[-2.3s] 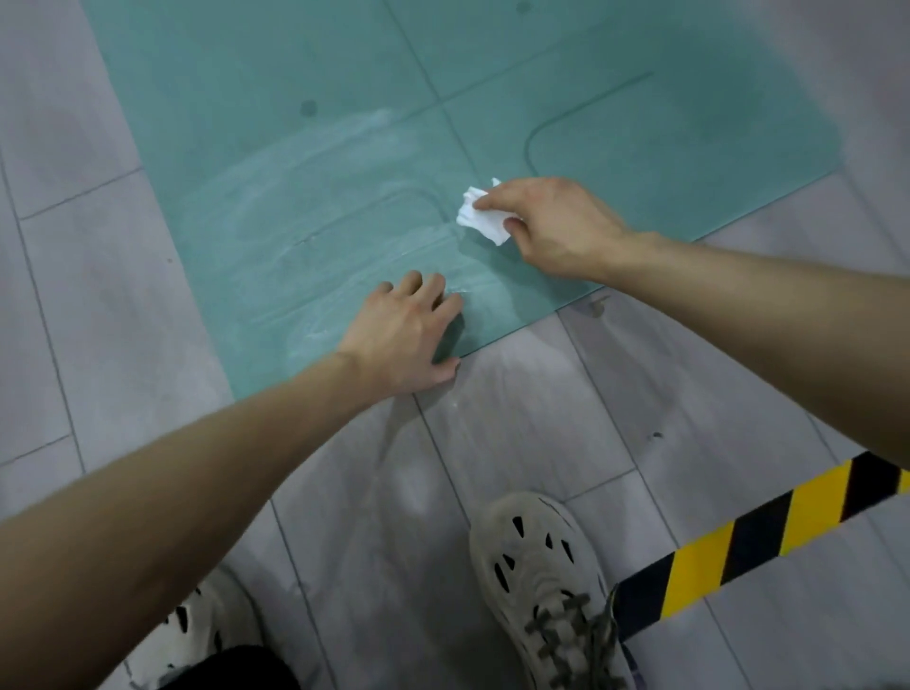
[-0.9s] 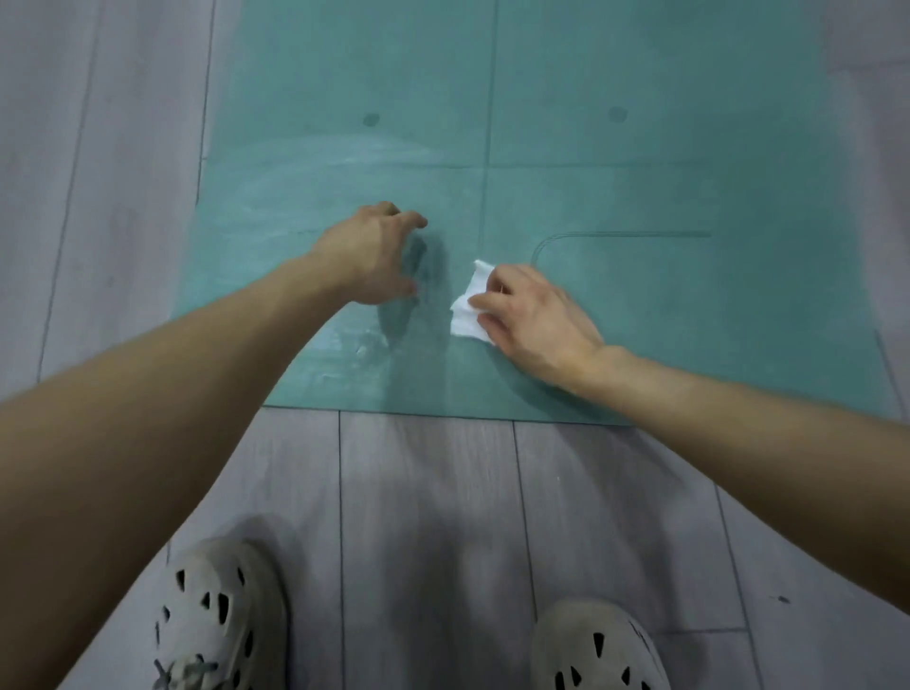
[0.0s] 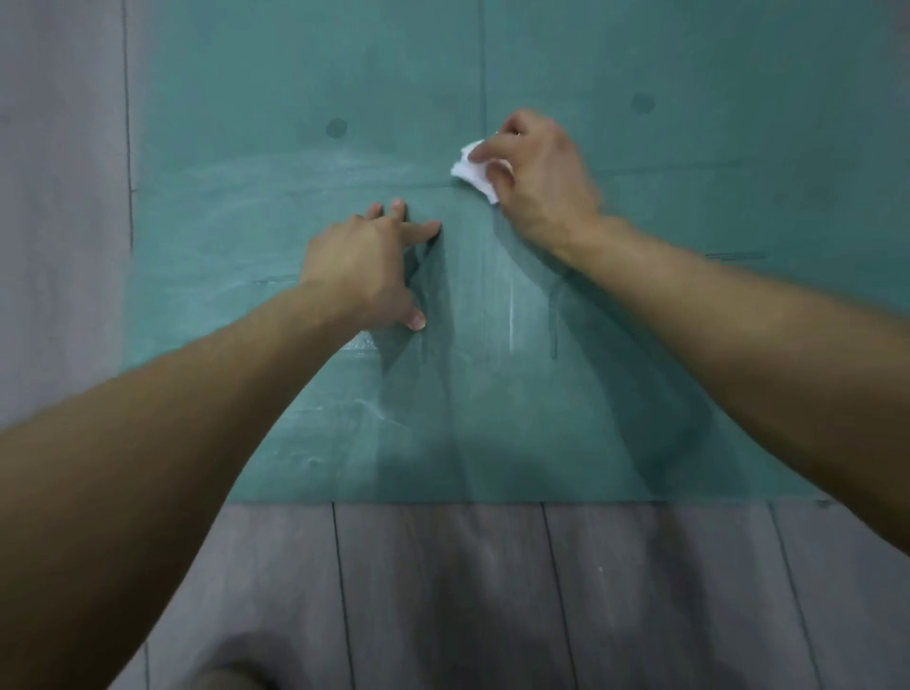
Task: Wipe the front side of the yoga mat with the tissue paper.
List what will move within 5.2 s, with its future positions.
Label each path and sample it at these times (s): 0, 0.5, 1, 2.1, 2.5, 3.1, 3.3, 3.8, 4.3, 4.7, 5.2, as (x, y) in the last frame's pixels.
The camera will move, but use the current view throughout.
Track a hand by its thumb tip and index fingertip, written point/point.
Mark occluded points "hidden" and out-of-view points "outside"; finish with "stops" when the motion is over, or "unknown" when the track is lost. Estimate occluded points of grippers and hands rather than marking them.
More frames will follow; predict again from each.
white tissue paper: (478, 171) (500, 172) (574, 187) (475, 214) (620, 204) (494, 318) (571, 288) (523, 289) (556, 338) (475, 405) (476, 325)
left hand: (432, 320)/(442, 202) (435, 327)/(446, 208) (448, 351)/(443, 228) (451, 345)/(445, 208) (446, 350)/(438, 216) (465, 438)/(433, 322) (464, 462)/(431, 317) (462, 456)/(430, 314) (452, 488)/(426, 365) (367, 468)/(388, 399) (329, 472)/(340, 413)
right hand: (481, 160)/(475, 162) (487, 176)/(487, 172) (586, 196)/(576, 183) (479, 217)/(476, 220) (624, 201)/(615, 206) (508, 331)/(498, 317) (571, 295)/(565, 278) (536, 293)/(526, 270) (563, 338)/(558, 318) (490, 409)/(480, 391) (484, 324)/(478, 303)

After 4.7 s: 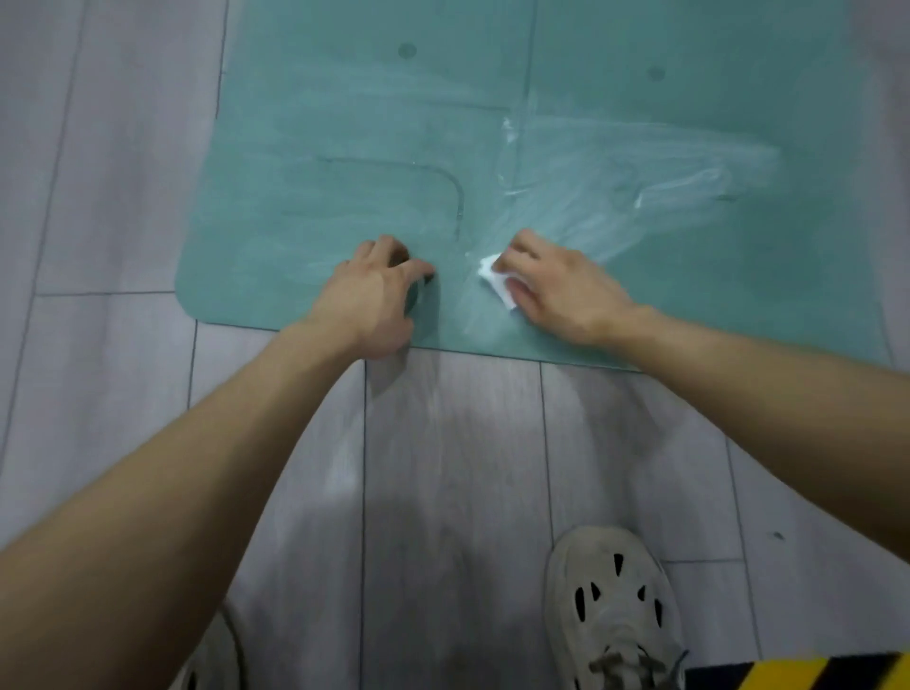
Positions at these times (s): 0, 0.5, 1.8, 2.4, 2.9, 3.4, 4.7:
white tissue paper: (498, 279) (507, 217) (377, 291) (523, 293) (501, 187) (530, 102) (524, 317)
left hand: (400, 319)/(423, 271) (365, 321)/(380, 279) (302, 298)/(286, 332) (453, 270)/(468, 265) (411, 256)/(419, 247) (351, 259)/(359, 251) (489, 307)/(487, 297)
right hand: (510, 281)/(503, 270) (515, 214)/(510, 202) (372, 299)/(370, 291) (522, 309)/(510, 296) (510, 196)/(510, 195) (521, 83)/(528, 106) (527, 333)/(524, 322)

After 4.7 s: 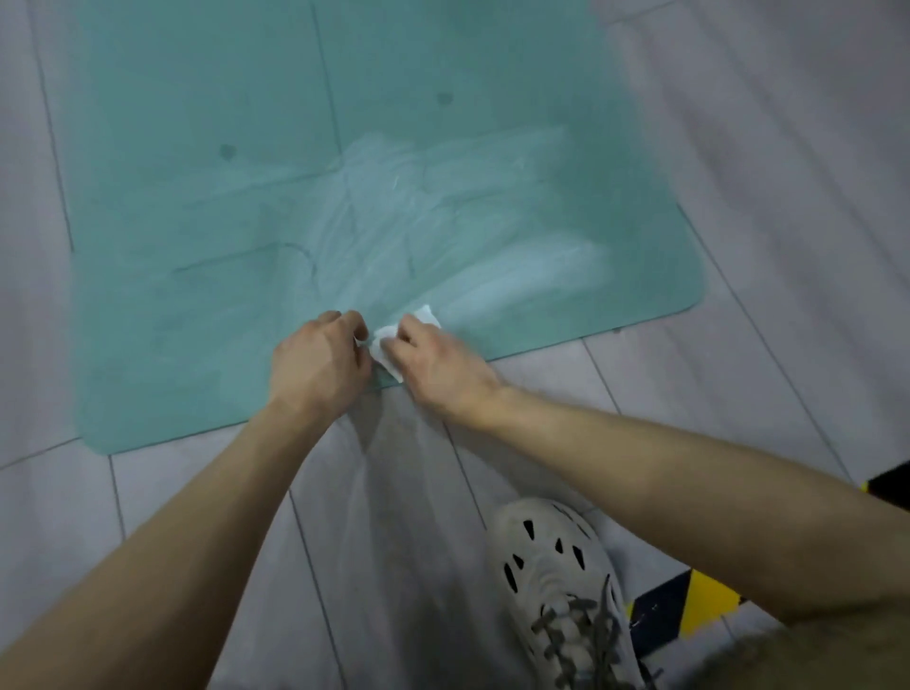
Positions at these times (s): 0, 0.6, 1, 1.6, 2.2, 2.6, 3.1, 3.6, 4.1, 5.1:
white tissue paper: (397, 343) (397, 353) (570, 291) (559, 285) (579, 229) (484, 289) (512, 262) (595, 123) (544, 123) (541, 68)
left hand: (362, 346)/(360, 338) (340, 355)/(344, 337) (430, 320)/(431, 306) (499, 228)/(476, 225) (497, 212)/(484, 201) (497, 196)/(489, 181) (425, 235)/(440, 211) (575, 103)/(562, 112) (521, 108)/(507, 124) (449, 150)/(448, 125)
right hand: (403, 356)/(400, 347) (399, 366)/(400, 358) (565, 298)/(559, 283) (561, 302)/(548, 286) (579, 246)/(568, 227) (496, 311)/(479, 290) (522, 268)/(513, 248) (558, 94)/(584, 96) (544, 108)/(557, 115) (574, 57)/(536, 52)

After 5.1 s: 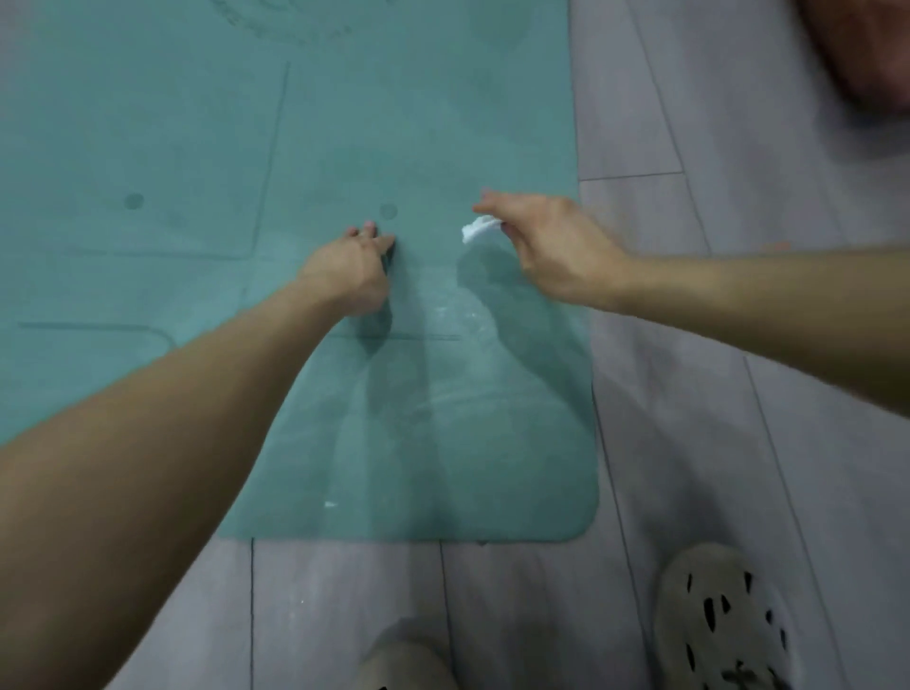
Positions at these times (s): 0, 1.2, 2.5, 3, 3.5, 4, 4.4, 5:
white tissue paper: (482, 228) (437, 245) (536, 313) (524, 455) (397, 404) (325, 293) (287, 267) (304, 152)
left hand: (373, 273)/(388, 239) (315, 288)/(361, 242) (435, 285)/(427, 263) (429, 286)/(421, 260) (307, 269)/(284, 256) (277, 284)/(233, 235) (262, 306)/(235, 229) (254, 317)/(213, 226)
right hand: (518, 230)/(482, 208) (416, 274)/(434, 225) (542, 344)/(524, 299) (530, 494)/(524, 435) (413, 445)/(387, 396) (334, 329)/(311, 288) (298, 307)/(273, 266) (299, 177)/(293, 145)

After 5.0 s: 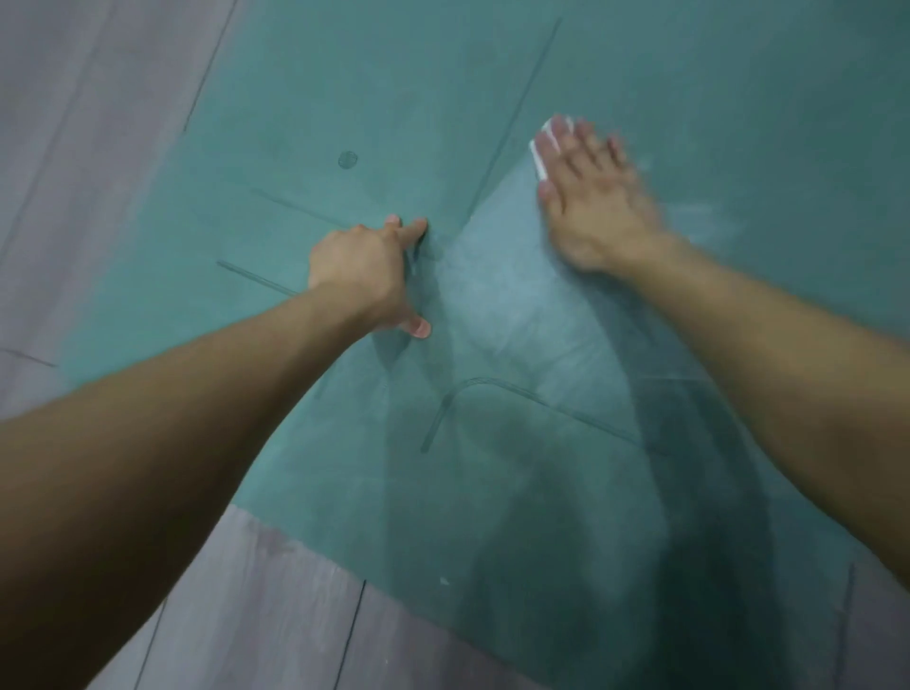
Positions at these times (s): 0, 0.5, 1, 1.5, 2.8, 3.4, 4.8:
white tissue paper: (555, 148) (620, 129) (477, 221) (472, 215) (492, 181) (546, 403) (543, 551)
left hand: (438, 332)/(426, 214) (436, 342)/(422, 224) (427, 338)/(418, 212) (421, 337)/(411, 203) (677, 304)/(534, 324) (759, 432)/(587, 546) (746, 427)/(614, 580)
right hand: (540, 180)/(541, 134) (601, 169)/(623, 116) (497, 262)/(465, 210) (511, 232)/(455, 216) (502, 199)/(430, 193) (565, 388)/(515, 428) (546, 541)/(487, 580)

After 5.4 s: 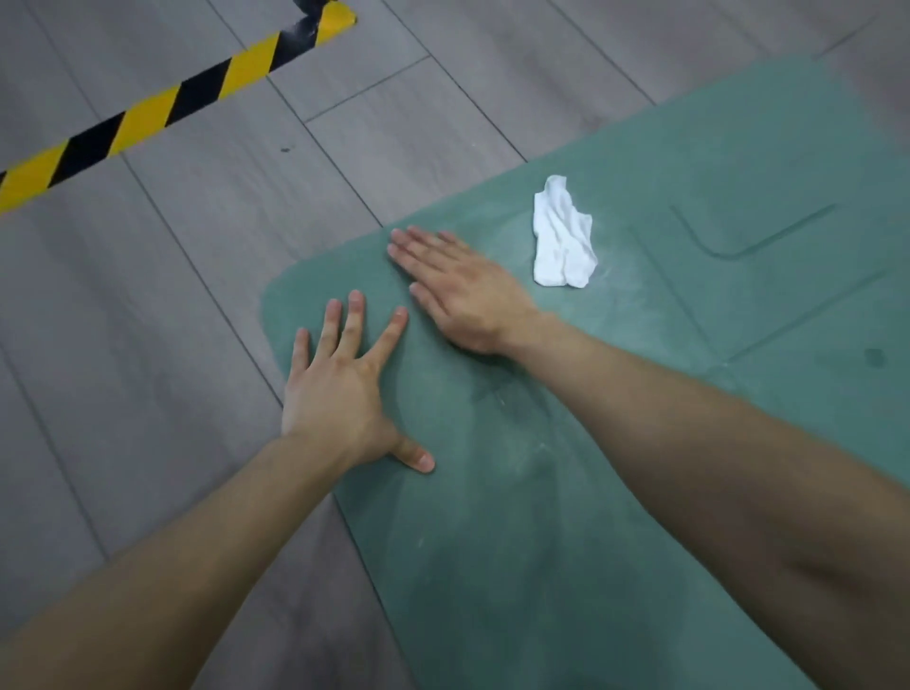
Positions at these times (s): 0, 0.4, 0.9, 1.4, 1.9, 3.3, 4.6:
white tissue paper: (562, 236) (553, 208) (540, 195) (418, 220) (405, 239) (488, 420) (400, 215)
left hand: (447, 466)/(401, 292) (446, 467)/(403, 294) (445, 466)/(400, 295) (445, 464)/(397, 294) (444, 467)/(399, 295) (447, 472)/(389, 309) (331, 450)/(320, 400)
right hand: (416, 285)/(400, 247) (545, 238)/(561, 222) (528, 226)/(532, 209) (423, 254)/(411, 237) (431, 274)/(406, 256) (499, 440)/(486, 431) (410, 242)/(399, 228)

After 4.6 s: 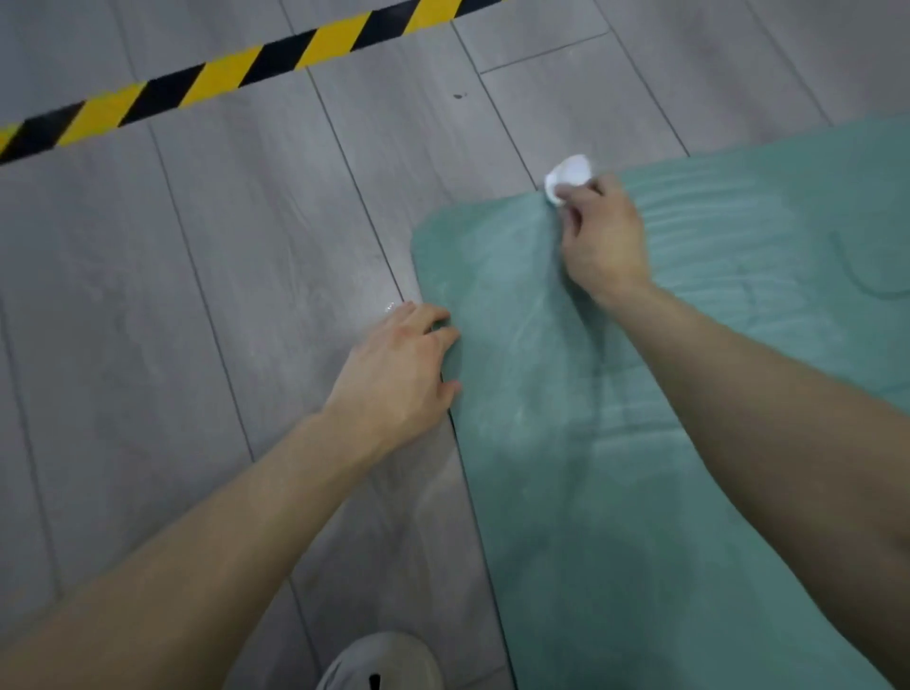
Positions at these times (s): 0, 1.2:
white tissue paper: (569, 181) (449, 371)
left hand: (456, 387)/(451, 339) (390, 430)/(381, 374)
right hand: (567, 211)/(555, 196) (456, 401)/(436, 386)

